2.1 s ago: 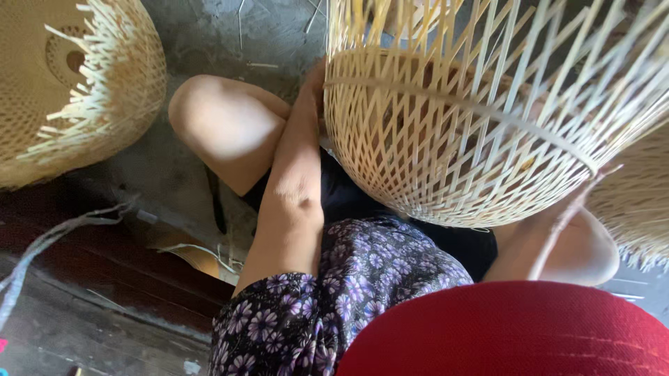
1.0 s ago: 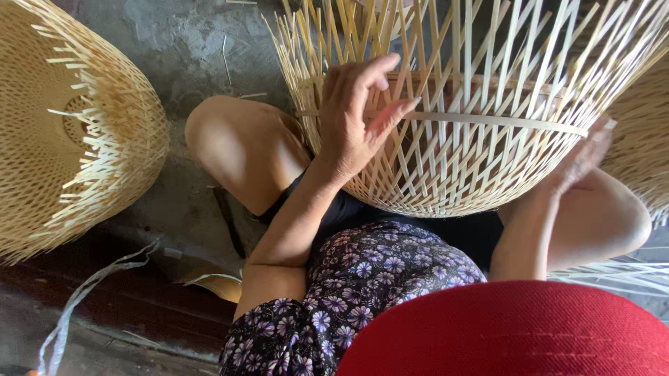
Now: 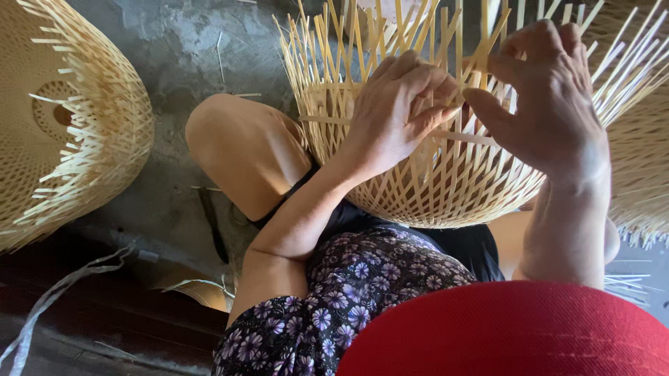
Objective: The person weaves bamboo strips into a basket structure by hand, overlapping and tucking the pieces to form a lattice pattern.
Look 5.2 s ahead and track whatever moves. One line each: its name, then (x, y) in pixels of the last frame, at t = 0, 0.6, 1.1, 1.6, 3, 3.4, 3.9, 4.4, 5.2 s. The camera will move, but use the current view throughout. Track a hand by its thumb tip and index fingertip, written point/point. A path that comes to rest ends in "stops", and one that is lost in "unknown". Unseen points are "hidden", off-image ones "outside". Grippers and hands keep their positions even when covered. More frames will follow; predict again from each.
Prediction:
partly woven bamboo basket with a band: (447, 127) (438, 123) (437, 118) (435, 117) (421, 113) (423, 112) (424, 115) (434, 112) (426, 120)
left hand: (453, 112)/(443, 89) (441, 100)/(426, 45) (402, 85)/(395, 47) (411, 122)/(393, 75) (398, 189)/(379, 139) (402, 191)/(381, 134) (405, 192)/(387, 130) (401, 139)/(397, 105) (368, 85)/(364, 67)
right hand: (471, 105)/(492, 80) (444, 98)/(466, 60) (461, 91)/(491, 53) (458, 81)/(479, 34) (485, 76)/(490, 48) (492, 75)/(496, 45) (491, 78)/(497, 49) (489, 76)/(491, 44) (564, 76)/(590, 30)

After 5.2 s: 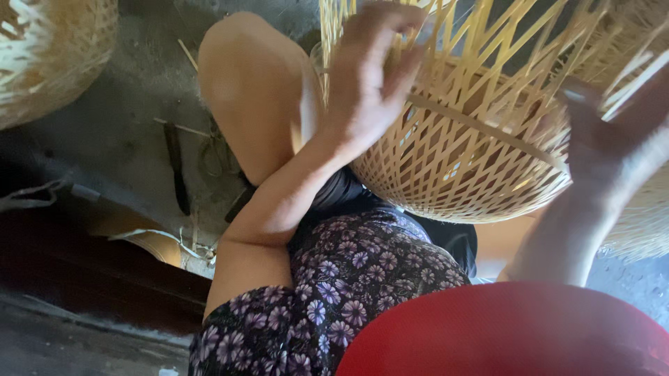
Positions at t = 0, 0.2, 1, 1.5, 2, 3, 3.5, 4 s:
partly woven bamboo basket with a band: (470, 107) (477, 104) (504, 124) (483, 109) (496, 110) (475, 115) (478, 112) (480, 90)
left hand: (416, 49)/(422, 24) (416, 71)/(396, 31) (449, 133)/(453, 21) (463, 97)/(458, 13) (444, 167)/(447, 113) (413, 222)/(409, 142) (425, 168)/(432, 121) outside
right hand: (635, 91)/outside (657, 165)/outside (592, 192)/(649, 146) (616, 170)/(645, 134) (621, 182)/(636, 133) (615, 172)/(606, 140) (615, 182)/(626, 146) (623, 157)/(654, 121)

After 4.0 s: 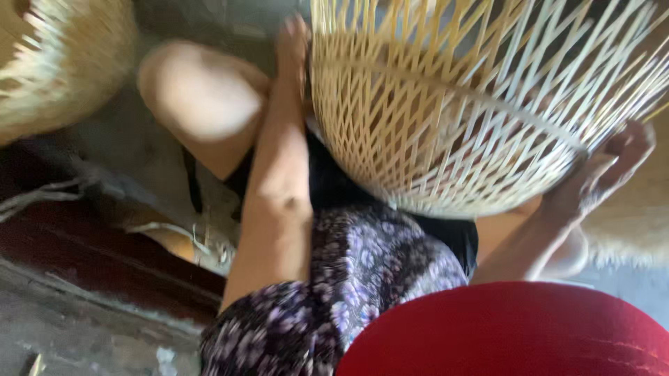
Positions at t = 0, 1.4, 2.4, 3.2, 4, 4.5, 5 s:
partly woven bamboo basket with a band: (460, 104) (438, 130) (455, 128) (461, 129) (453, 129) (450, 125) (450, 123)
left hand: outside (455, 114)/(461, 99) (488, 109)/(480, 84) (478, 143)/(487, 135) (467, 141)/(484, 117) (464, 114)/(471, 111) (464, 102)/(476, 79)
right hand: (597, 161)/(626, 126) (564, 169)/(570, 145) (528, 122)/(551, 118) (478, 134)/(502, 118) (456, 143)/(483, 136) (447, 147)/(469, 130) (460, 124)/(475, 130)

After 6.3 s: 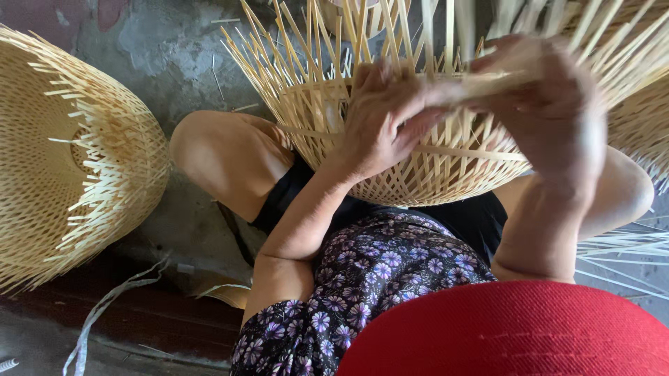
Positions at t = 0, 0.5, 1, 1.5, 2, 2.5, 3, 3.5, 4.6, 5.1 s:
partly woven bamboo basket with a band: (420, 115) (421, 117) (413, 120) (411, 123) (391, 125) (398, 118) (399, 119) (408, 120) (408, 116) (399, 120)
left hand: (449, 111)/(450, 93) (443, 116)/(442, 77) (444, 121)/(433, 81) (442, 122)/(428, 84) (414, 96)/(397, 87) (418, 91)/(401, 78) (416, 97)/(400, 88) (399, 94)/(384, 89) (431, 99)/(422, 63) (392, 79)/(372, 48)
right hand: (485, 89)/(495, 66) (459, 79)/(467, 64) (456, 97)/(473, 77) (444, 100)/(455, 83) (479, 163)/(481, 172) (417, 180)/(420, 189) (419, 177)/(421, 190) (454, 108)/(471, 76) (457, 91)/(474, 85) (427, 110)/(446, 92)

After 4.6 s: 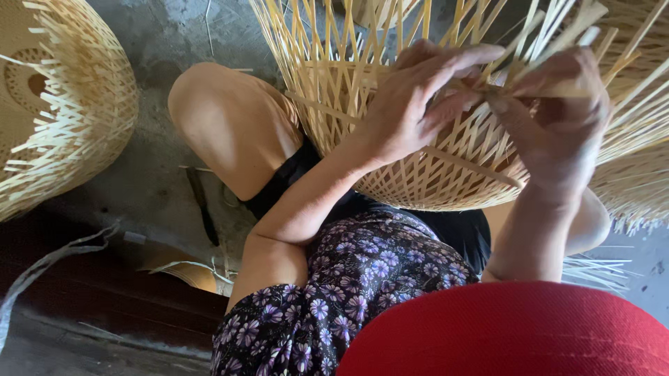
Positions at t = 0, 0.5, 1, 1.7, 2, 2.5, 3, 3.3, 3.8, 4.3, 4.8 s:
partly woven bamboo basket with a band: (441, 110) (436, 110) (434, 110) (430, 108) (429, 111) (435, 114) (463, 126) (487, 125) (499, 127) (482, 123) (481, 123)
left hand: (474, 95)/(487, 52) (441, 64)/(442, 21) (419, 67)/(418, 29) (401, 67)/(393, 38) (409, 63)/(398, 31) (414, 63)/(408, 26) (443, 85)/(443, 46) (460, 160)/(455, 76) (454, 158)/(453, 63) (473, 137)/(458, 66) (483, 195)/(503, 133)
right hand: (492, 95)/(512, 92) (467, 106)/(487, 92) (442, 103)/(470, 74) (457, 104)/(488, 74) (435, 92)/(464, 73) (548, 160)/(626, 125) (570, 180)/(611, 144) (578, 187)/(629, 133) (597, 163)/(630, 113) (603, 155)/(621, 119) (600, 153)/(621, 120)

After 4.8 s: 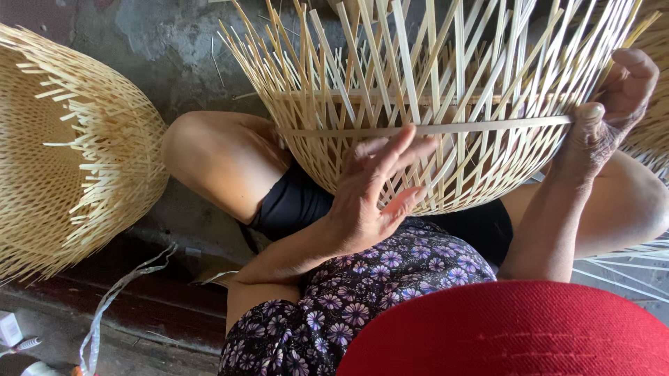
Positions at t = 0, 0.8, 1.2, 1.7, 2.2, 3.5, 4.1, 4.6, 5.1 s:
partly woven bamboo basket with a band: (426, 113) (424, 108) (414, 107) (413, 89) (411, 103) (399, 109) (390, 109) (396, 108) (383, 103)
left hand: (429, 188)/(402, 134) (412, 184)/(397, 129) (262, 81)/(243, 67) (274, 61)/(274, 62) (254, 70)/(256, 69) (388, 118)/(362, 73) (407, 103)/(401, 70) (416, 111)/(408, 103) (396, 86)/(395, 58)
right hand: (581, 112)/(613, 65) (585, 113)/(613, 59) (590, 109)/(609, 57) (588, 84)/(606, 48) (545, 94)/(557, 67) (595, 95)/(609, 80) (472, 87)/(476, 86) (417, 94)/(421, 62) (415, 93)/(425, 92)

